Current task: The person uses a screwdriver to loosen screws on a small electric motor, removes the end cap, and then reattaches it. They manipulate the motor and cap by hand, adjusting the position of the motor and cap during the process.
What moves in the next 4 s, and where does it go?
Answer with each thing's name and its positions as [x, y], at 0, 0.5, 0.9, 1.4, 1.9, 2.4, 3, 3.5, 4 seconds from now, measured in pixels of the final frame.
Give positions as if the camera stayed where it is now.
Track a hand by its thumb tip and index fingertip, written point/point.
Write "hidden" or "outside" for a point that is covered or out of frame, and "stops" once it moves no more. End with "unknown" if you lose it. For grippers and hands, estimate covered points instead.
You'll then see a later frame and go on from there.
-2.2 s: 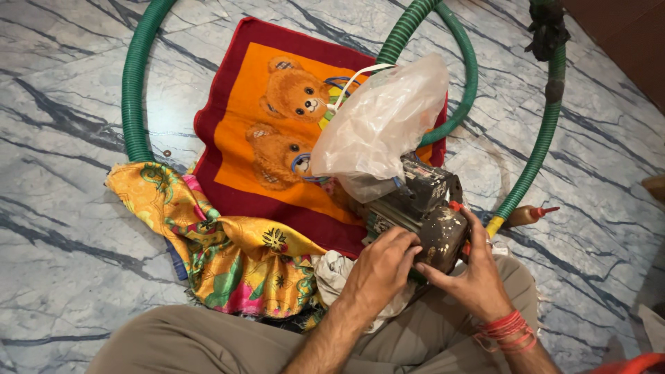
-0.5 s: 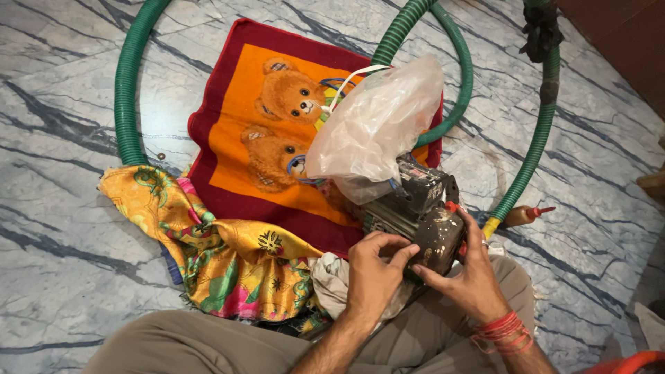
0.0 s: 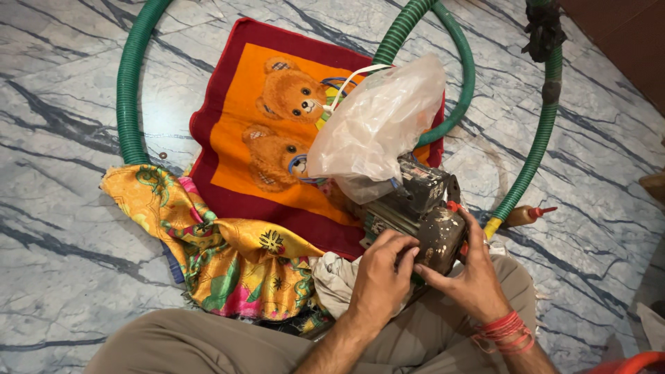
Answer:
left hand: [414, 250]/[415, 243] [417, 248]/[412, 234] [416, 247]/[399, 228] [415, 247]/[403, 229] [418, 246]/[399, 226] [418, 250]/[401, 225] [416, 246]/[394, 226] [416, 249]/[400, 234] [402, 244]/[381, 224]

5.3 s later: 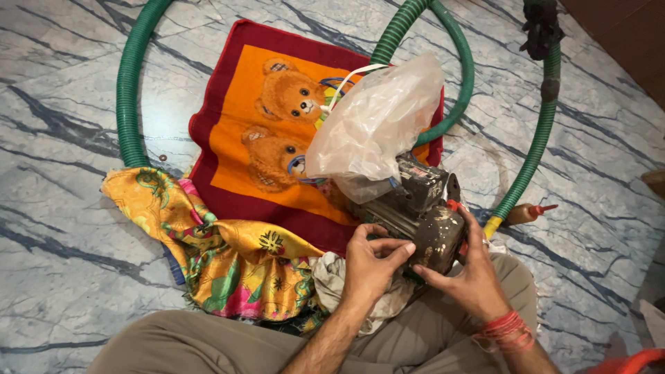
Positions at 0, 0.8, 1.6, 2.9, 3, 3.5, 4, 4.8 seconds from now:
left hand: [411, 246]/[385, 231] [417, 255]/[398, 242] [419, 258]/[402, 248] [421, 258]/[405, 246] [422, 258]/[406, 246] [426, 258]/[409, 247] [423, 258]/[411, 245] [420, 256]/[409, 244]
right hand: [416, 270]/[460, 203] [421, 281]/[460, 200] [478, 220]/[478, 213] [426, 317]/[410, 291] [411, 306]/[402, 287] [404, 285]/[400, 275] [408, 286]/[404, 277] [510, 350]/[520, 329]

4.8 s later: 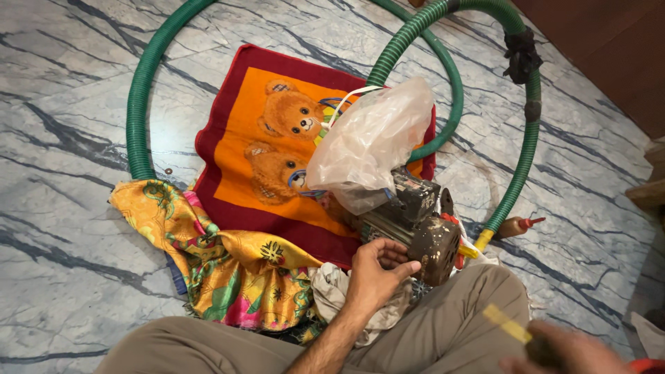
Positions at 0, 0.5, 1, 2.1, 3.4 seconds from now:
green-handled screwdriver with yellow shaft: [523, 336] [461, 251] [463, 252] [481, 242] [413, 221]
left hand: [417, 265]/[406, 254] [418, 266]/[407, 256] [416, 266]/[409, 257] [421, 266]/[404, 270] [421, 267]/[409, 272]
right hand: [509, 359]/[519, 338] [426, 289]/[475, 217] [426, 287]/[465, 221] [466, 263]/[482, 238] [408, 226]/[419, 191]

